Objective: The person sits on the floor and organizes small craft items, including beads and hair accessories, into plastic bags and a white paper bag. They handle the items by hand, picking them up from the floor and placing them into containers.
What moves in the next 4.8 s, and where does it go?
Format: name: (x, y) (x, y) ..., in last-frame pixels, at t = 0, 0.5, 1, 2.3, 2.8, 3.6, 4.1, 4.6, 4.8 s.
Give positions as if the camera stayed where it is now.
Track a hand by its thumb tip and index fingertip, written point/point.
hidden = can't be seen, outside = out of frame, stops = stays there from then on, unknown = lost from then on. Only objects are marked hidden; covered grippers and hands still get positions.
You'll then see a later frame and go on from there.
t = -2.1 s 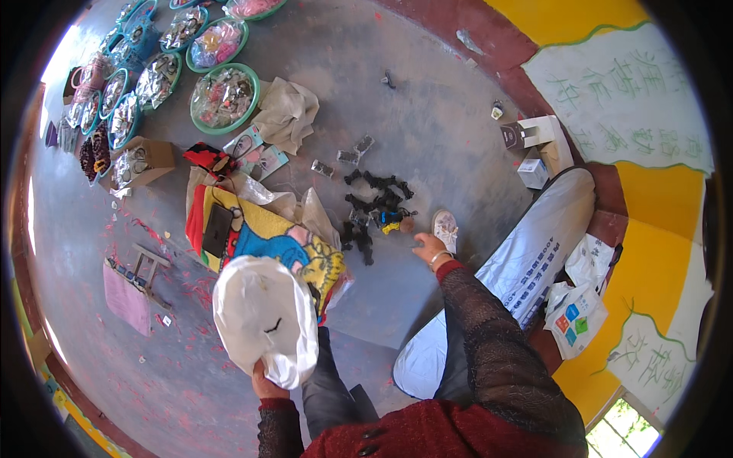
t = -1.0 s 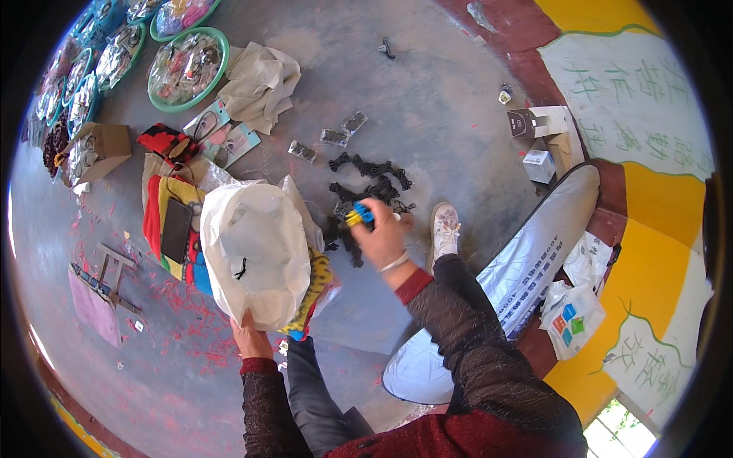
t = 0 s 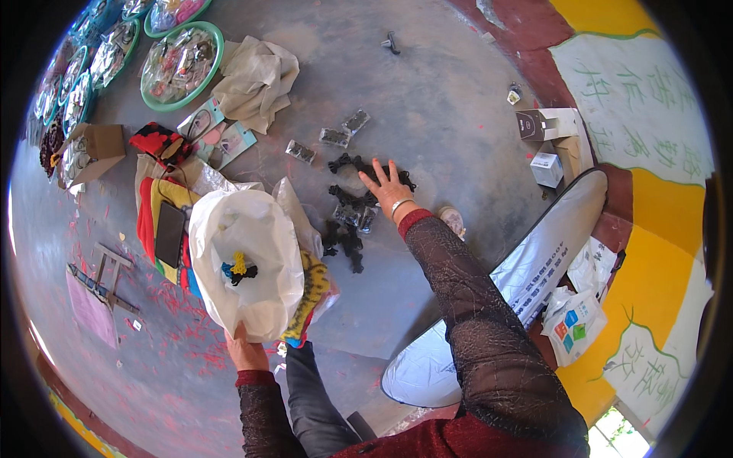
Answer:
handful of black hair ties: (379, 189) (368, 207) (226, 245) hidden hidden hidden hidden hidden hidden
pair of black hair tie bundles: (349, 164) (349, 164) (349, 164) (349, 164) (345, 186) hidden hidden hidden hidden
small clear box of black hairpins: (300, 151) (300, 151) (300, 151) (300, 151) (300, 151) (297, 150) (331, 136) (283, 200) hidden
small clear box of black hairpins: (334, 137) (334, 137) (334, 137) (334, 137) (334, 137) (334, 137) (338, 129) (282, 204) hidden
small clear box of black hairpins: (356, 120) (356, 120) (356, 120) (356, 120) (356, 120) (356, 120) (347, 124) (287, 209) hidden
right hand: (389, 197)/(363, 175) (367, 219)/(368, 202) (314, 225)/(336, 190) (293, 228)/(308, 185) (344, 201)/(345, 177) (301, 158)/(304, 144) (345, 138)/(354, 120) (277, 215)/(282, 193) (288, 248)/(286, 215)

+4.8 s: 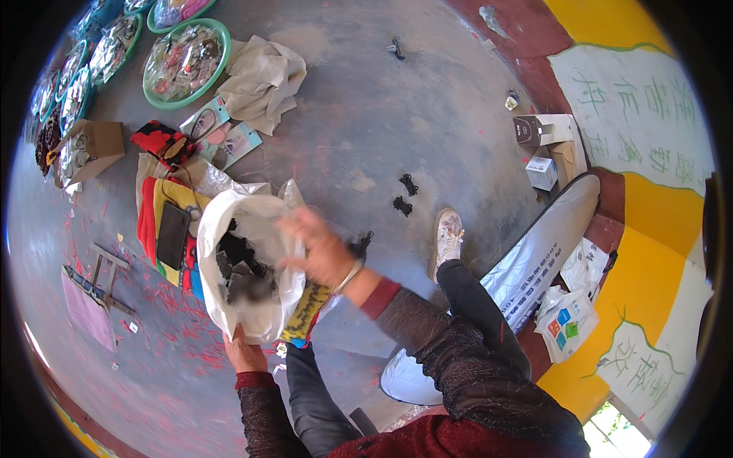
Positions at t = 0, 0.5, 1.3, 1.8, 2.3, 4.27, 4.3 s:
cluster of black hair ties: (360, 246) (360, 246) (351, 220) (247, 295) hidden hidden hidden
small black hair tie bundle: hidden hidden hidden (346, 220) (352, 254) hidden hidden
small pale accessory packet: (512, 101) (512, 101) (512, 101) (512, 101) (512, 101) (507, 97) (498, 107)
left hand: (239, 325)/(231, 313) (239, 328)/(232, 316) (238, 331)/(225, 318) (281, 391)/(263, 382) (312, 409)/(301, 397) (337, 383)/(326, 375) (337, 383)/(326, 375)
right hand: (296, 250)/(295, 217) (386, 219)/(378, 209) (361, 240)/(364, 227) (288, 256)/(291, 233) (358, 249)/(360, 245) (500, 106)/(504, 100) (502, 107)/(505, 102)

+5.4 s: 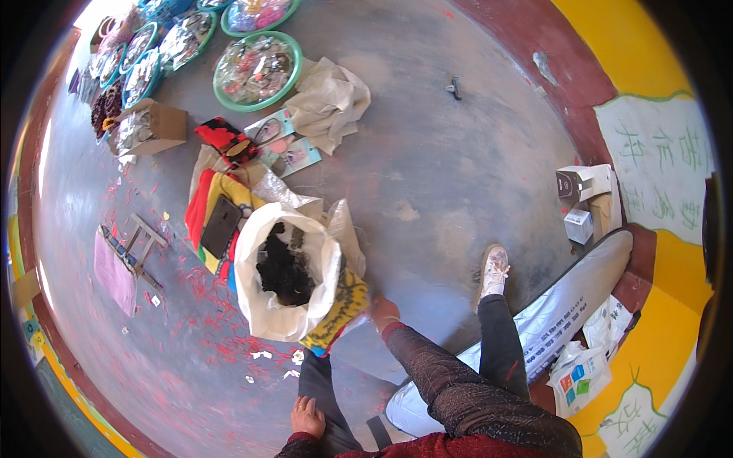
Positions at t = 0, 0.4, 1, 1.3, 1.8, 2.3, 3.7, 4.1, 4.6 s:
white paper bag: (286, 270) (286, 270) (286, 270) (306, 260) (291, 246) (322, 294) (137, 229) (132, 235) (130, 179)
small pale accessory packet: hidden hidden (385, 289) (335, 260) (278, 225) hidden hidden hidden hidden
left hand: (317, 411)/(313, 400) (313, 412)/(310, 402) (316, 408)/(313, 400) (313, 407)/(309, 399) (316, 411)/(311, 403) (289, 443)/(289, 434) (142, 377)/(146, 374) (88, 308)/(92, 304) (95, 294)/(100, 291)
right hand: (367, 306)/(375, 299) (372, 308)/(379, 305) (388, 287)/(393, 281) (351, 275)/(368, 266) (338, 276)/(342, 272) (390, 291)/(386, 277) (147, 233)/(152, 225) (143, 240)/(142, 242) (128, 226)/(123, 243)

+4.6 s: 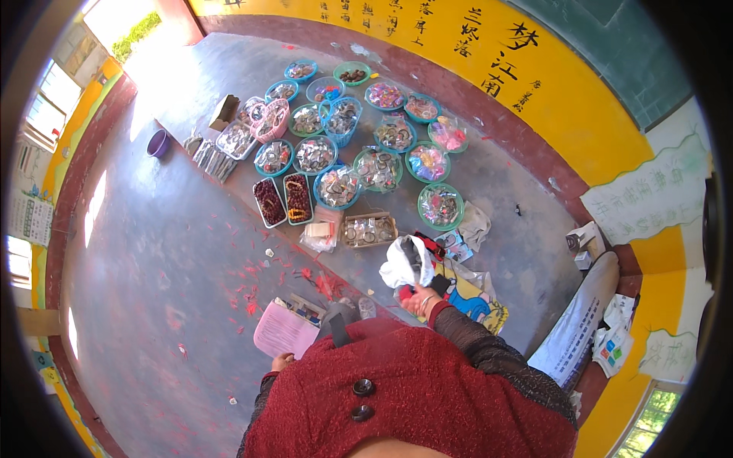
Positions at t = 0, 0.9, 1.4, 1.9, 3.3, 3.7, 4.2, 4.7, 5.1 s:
white paper bag: (408, 262) (388, 260) hidden hidden hidden hidden hidden hidden (390, 267)
empty cardboard box: (225, 112) (225, 112) (225, 112) (225, 112) (225, 112) (225, 112) (217, 113) (198, 138) (190, 228)
left hand: (291, 355)/(292, 353) (253, 311)/(254, 311) (208, 275)/(213, 276) (217, 305)/(220, 310) (168, 207)/(171, 205) (160, 207)/(165, 201) (158, 209)/(163, 203) (160, 196)/(167, 193) (163, 189)/(167, 190)
right hand: (413, 288)/(404, 299) (406, 290)/(417, 294) (362, 240)/(375, 241) (320, 232)/(331, 231) (219, 133)/(224, 136) (222, 124)/(234, 123) (221, 123)/(221, 125) (211, 148)/(214, 151) (192, 241)/(190, 244)

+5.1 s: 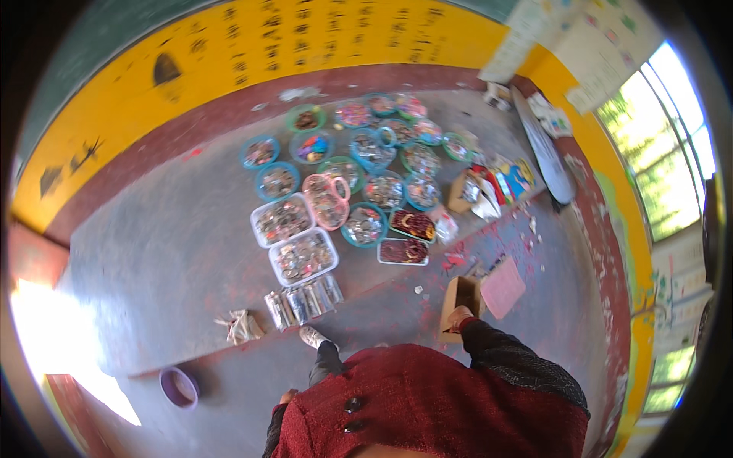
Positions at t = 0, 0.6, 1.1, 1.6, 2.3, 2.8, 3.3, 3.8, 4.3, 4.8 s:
empty cardboard box: (460, 307) (486, 355) (477, 342) (517, 291) (495, 188) (482, 242) (482, 234) (480, 231) (460, 216) (469, 212)
left hand: (305, 391)/(300, 389) (355, 350)/(352, 347) (349, 337)/(344, 338) (415, 262)/(409, 265) (496, 199)/(497, 205) (489, 258)/(486, 260) (474, 246)/(468, 248) (472, 239)/(469, 237) (456, 226)/(452, 222) (464, 227)/(461, 225)
right hand: (449, 326)/(452, 328) (478, 373)/(478, 372) (480, 359)/(477, 360) (519, 299)/(519, 301) (503, 214)/(499, 213) (498, 210)/(499, 214) (488, 202)/(485, 204) (492, 207)/(488, 209) (461, 221)/(458, 206) (458, 192)/(454, 192)

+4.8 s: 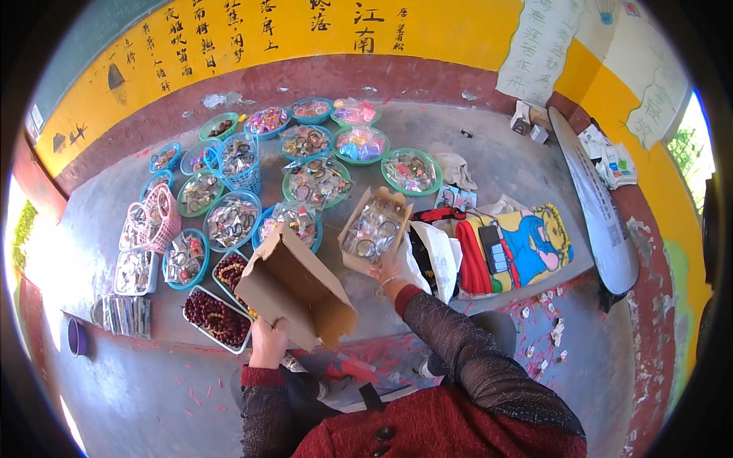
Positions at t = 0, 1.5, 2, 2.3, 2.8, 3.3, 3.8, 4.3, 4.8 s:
white paper bag: (433, 261) (433, 261) (428, 266) (431, 274) (432, 277) (431, 277) (437, 279) (441, 271) (441, 271)
empty cardboard box: (295, 289) (375, 279) stops
cardboard box of packaged hair ties: (374, 231) (371, 192) stops
small clear zip bag: hidden hidden hidden hidden hidden hidden (313, 292) (377, 281) (387, 274)
left hand: (281, 318)/(283, 311) (331, 291)/(325, 281) (288, 297)/(288, 294) (301, 308)/(297, 312) (307, 313)/(300, 310) (306, 312)/(303, 313) (303, 290)/(306, 290) (363, 297)/(368, 296) (299, 305)/(300, 303)
right hand: (383, 251)/(380, 251) (440, 251)/(433, 252) (424, 291)/(428, 278) (446, 304)/(446, 304) (434, 300)/(441, 299) (436, 310)/(441, 307) (424, 296)/(428, 295) (395, 282)/(391, 281) (402, 265)/(399, 270)

